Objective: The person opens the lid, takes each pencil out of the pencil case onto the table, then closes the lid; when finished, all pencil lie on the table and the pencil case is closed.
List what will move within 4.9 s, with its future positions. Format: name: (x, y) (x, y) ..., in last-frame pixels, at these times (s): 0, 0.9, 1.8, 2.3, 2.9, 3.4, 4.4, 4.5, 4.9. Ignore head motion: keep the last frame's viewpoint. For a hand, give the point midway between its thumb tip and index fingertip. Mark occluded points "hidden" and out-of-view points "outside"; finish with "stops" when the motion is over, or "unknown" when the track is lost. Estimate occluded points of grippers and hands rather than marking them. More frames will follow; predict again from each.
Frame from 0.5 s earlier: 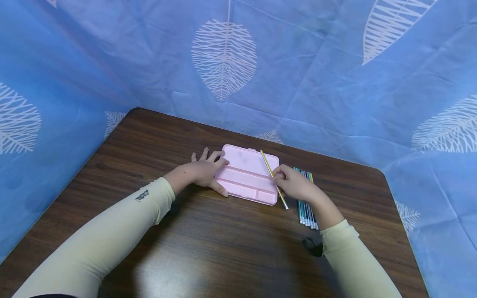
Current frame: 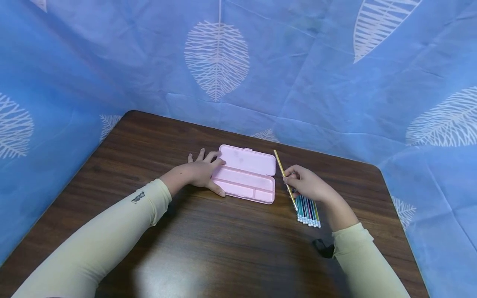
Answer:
yellow pencil: (285, 180) (319, 197) stops
right hand: (289, 177) (321, 193) (321, 197) (321, 197) (323, 193) (305, 172) (279, 151) (279, 149) (282, 145)

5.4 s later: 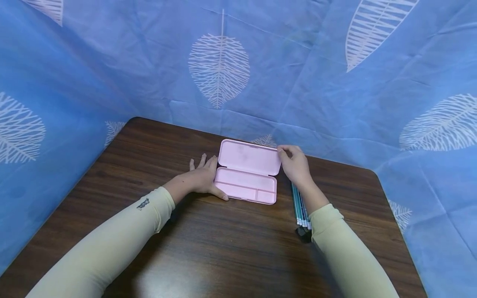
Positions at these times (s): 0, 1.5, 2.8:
pink pencil case: (247, 172) (246, 183) (245, 184)
right hand: (285, 148) (268, 186) (261, 193)

